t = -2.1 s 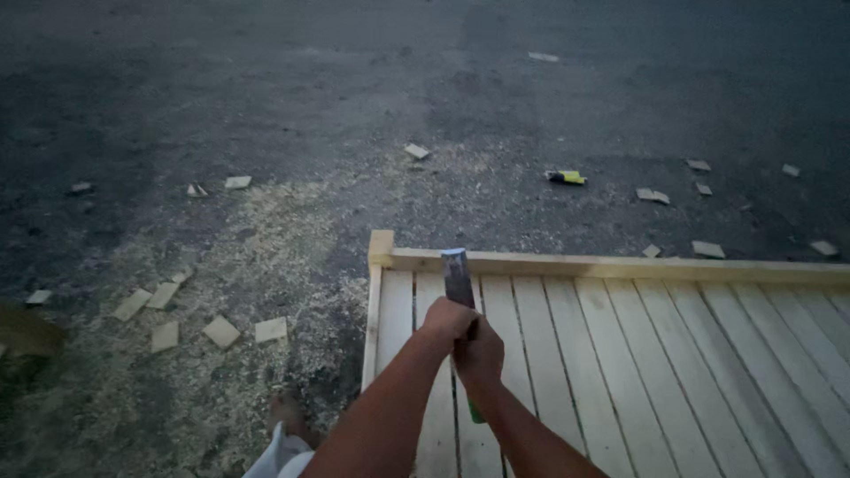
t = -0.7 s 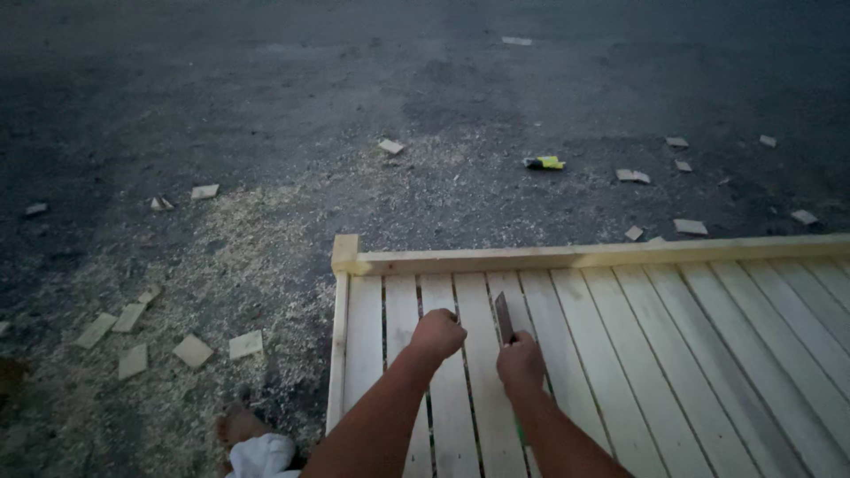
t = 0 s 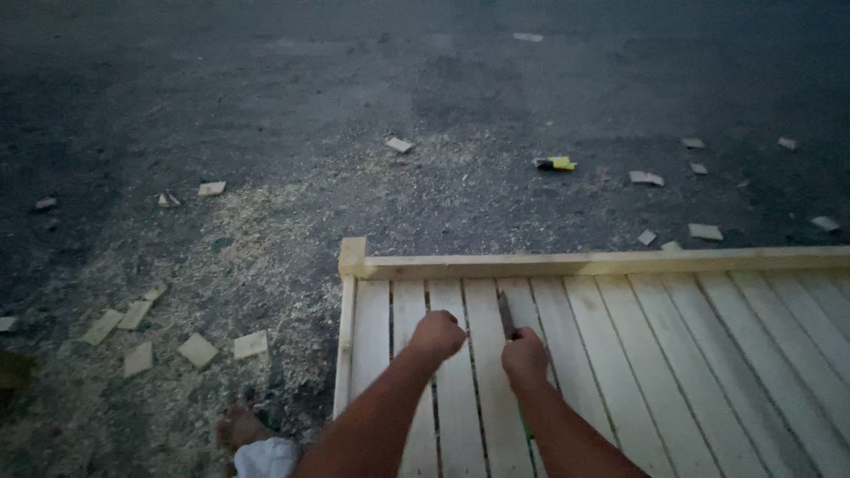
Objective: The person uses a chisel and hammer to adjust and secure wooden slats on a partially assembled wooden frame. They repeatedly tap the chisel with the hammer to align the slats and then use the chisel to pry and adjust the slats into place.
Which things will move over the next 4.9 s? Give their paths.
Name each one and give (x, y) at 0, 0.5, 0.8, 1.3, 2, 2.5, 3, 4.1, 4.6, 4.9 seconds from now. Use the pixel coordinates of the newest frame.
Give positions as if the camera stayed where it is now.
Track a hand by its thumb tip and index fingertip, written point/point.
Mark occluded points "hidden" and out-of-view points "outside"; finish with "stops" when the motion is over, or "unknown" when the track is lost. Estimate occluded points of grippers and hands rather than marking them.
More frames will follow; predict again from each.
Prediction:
green-handled chisel: (513, 343) (506, 349) (500, 360) (498, 361) (516, 359) (461, 340) (406, 332) (405, 333) (401, 336) (398, 334)
left hand: (459, 333)/(456, 329) (456, 333)/(454, 326) (460, 343)/(457, 333) (459, 331)/(454, 322) (446, 331)/(445, 323) (456, 330)/(431, 323) (409, 334)/(403, 336) stops
right hand: (507, 334)/(511, 327) (503, 333)/(500, 322) (489, 342)/(494, 344) (488, 347)/(498, 333) (505, 340)/(523, 324) (453, 321)/(456, 328) (397, 326)/(397, 321) (403, 338)/(405, 327) (404, 327)/(398, 332) (402, 325)/(393, 326)

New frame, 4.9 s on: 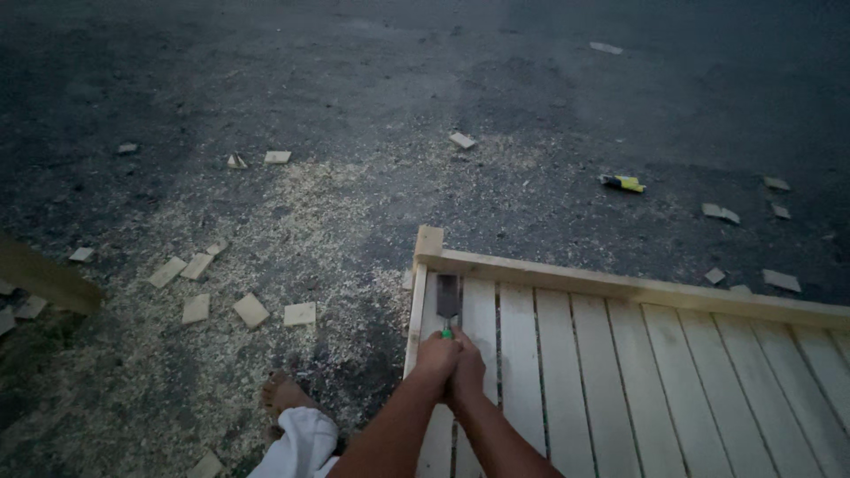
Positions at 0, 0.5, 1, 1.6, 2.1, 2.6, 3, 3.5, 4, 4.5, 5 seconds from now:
green-handled chisel: (448, 331) (438, 324) (433, 329) (433, 335) (431, 328) (434, 328) (432, 315) (432, 322) (432, 320) (446, 323) (456, 327)
left hand: (461, 338)/(455, 334) (455, 339)/(446, 335) (445, 327)/(441, 328) (446, 338)/(441, 335) (449, 328)/(438, 327) (448, 335)/(435, 333) (452, 325)/(444, 324) (447, 325)/(435, 320) (450, 322)/(440, 323) (458, 329)/(447, 327) (477, 341)/(463, 333)
right hand: (455, 323)/(443, 321) (446, 313)/(430, 316) (442, 311)/(421, 321) (435, 328)/(432, 321) (431, 321)/(431, 304) (440, 319)/(411, 331) (435, 310)/(401, 311) (444, 315)/(417, 320) (446, 314)/(415, 316) (457, 317)/(429, 325) (465, 330)/(450, 323)

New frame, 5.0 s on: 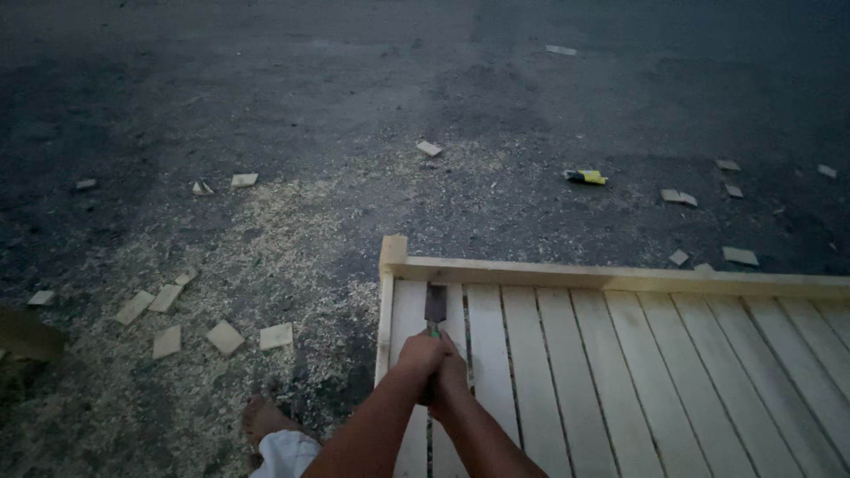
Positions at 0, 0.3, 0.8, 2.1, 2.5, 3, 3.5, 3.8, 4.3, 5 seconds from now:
green-handled chisel: (434, 333) (436, 332) (443, 336) (475, 341) (480, 338) (477, 332) (479, 331) (486, 335) (495, 339) (496, 336)
left hand: (455, 345)/(442, 339) (453, 342)/(442, 339) (462, 350)/(455, 327) (497, 356)/(478, 346) (500, 350)/(483, 340) (495, 336)/(486, 338) (492, 364)/(493, 351) (505, 345)/(493, 338) (517, 349)/(498, 341) (497, 348)/(483, 359)
right hand: (442, 335)/(428, 330) (445, 333)/(435, 334) (450, 334)/(440, 328) (491, 345)/(473, 352) (493, 341)/(481, 339) (493, 333)/(472, 343) (494, 335)/(476, 337) (496, 339)/(483, 337) (510, 337)/(493, 341) (499, 337)/(498, 329)

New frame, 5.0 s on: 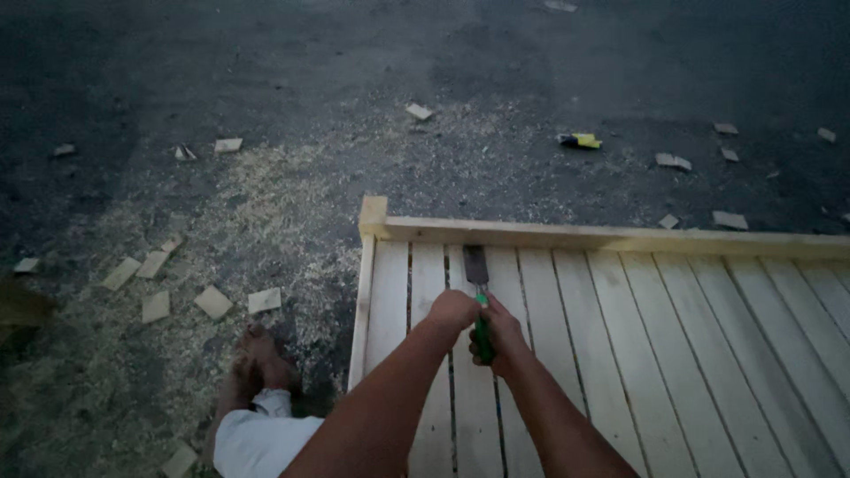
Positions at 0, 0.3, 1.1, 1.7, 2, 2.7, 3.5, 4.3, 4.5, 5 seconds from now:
green-handled chisel: (481, 299) (481, 296) (486, 299) (491, 298) (490, 299) (491, 301) (498, 302) (507, 306) stops
left hand: (481, 310)/(469, 320) (482, 314)/(475, 324) (488, 307)/(486, 323) (494, 312)/(489, 324) (495, 315)/(495, 324) (494, 316)/(495, 327) (503, 313)/(500, 324) (513, 316)/(510, 323) stops
right hand: (484, 299)/(483, 292) (480, 297)/(480, 286) (495, 294)/(480, 295) (498, 288)/(479, 306) (498, 297)/(488, 297) (500, 299)/(488, 300) (508, 290)/(485, 310) (517, 298)/(495, 315) (518, 306)/(511, 297) (519, 307)/(508, 298)

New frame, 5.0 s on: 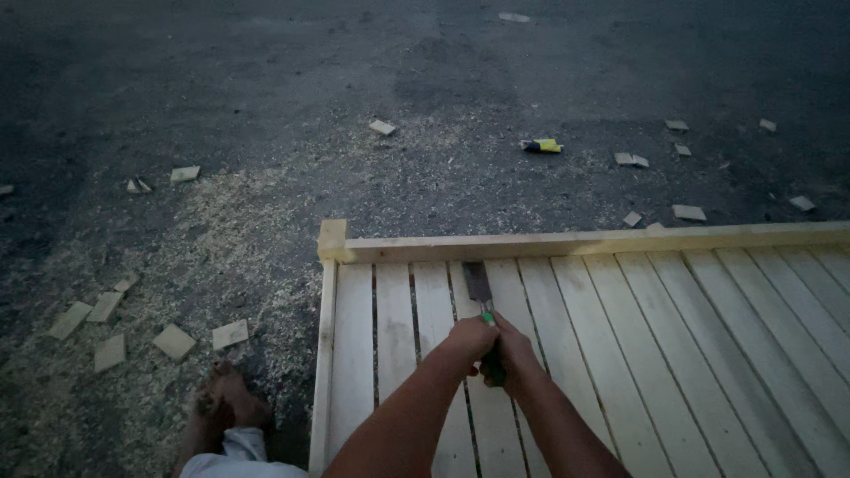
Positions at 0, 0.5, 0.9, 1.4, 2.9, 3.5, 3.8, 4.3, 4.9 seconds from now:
left hand: (492, 323)/(491, 330) (494, 327)/(493, 330) (490, 323)/(489, 330) (497, 320)/(497, 329) (474, 329)/(476, 339) (476, 340)/(480, 339) (485, 344)/(490, 335) (490, 341)/(489, 333) (487, 338)/(486, 326)
right hand: (494, 318)/(483, 310) (495, 318)/(487, 306) (491, 311)/(482, 305) (494, 313)/(492, 303) (467, 317)/(475, 304) (484, 327)/(492, 314) (498, 328)/(505, 316) (490, 327)/(498, 312) (504, 323)/(504, 310)

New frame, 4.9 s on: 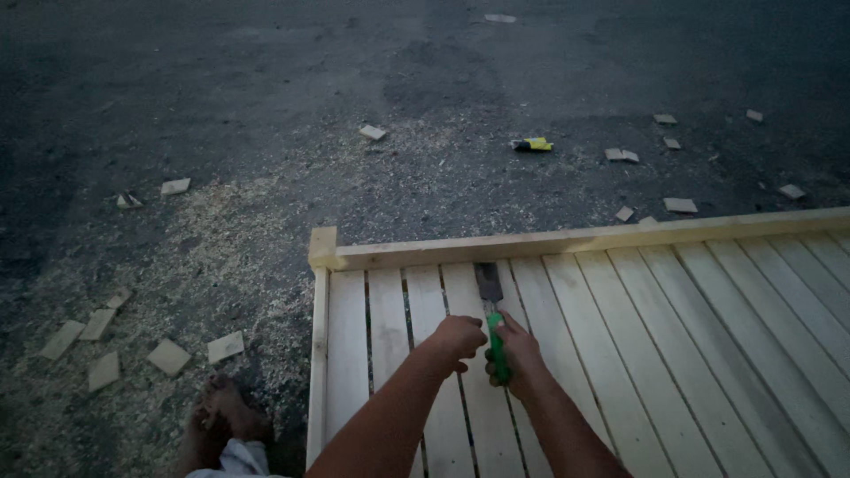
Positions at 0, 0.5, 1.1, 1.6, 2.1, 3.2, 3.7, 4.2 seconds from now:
green-handled chisel: (494, 320) (503, 317) (513, 315) (502, 310) (506, 310) (384, 240) (160, 238) outside
left hand: (484, 339)/(483, 327) (489, 344)/(484, 329) (472, 340)/(469, 326) (483, 334)/(482, 327) (463, 337)/(462, 330) (357, 239)/(346, 235) (127, 255)/(82, 257) outside
right hand: (500, 323)/(500, 310) (509, 322)/(510, 311) (514, 320)/(520, 303) (499, 314)/(504, 297) (506, 314)/(509, 303) (371, 253)/(375, 259) (145, 256)/(165, 260) outside

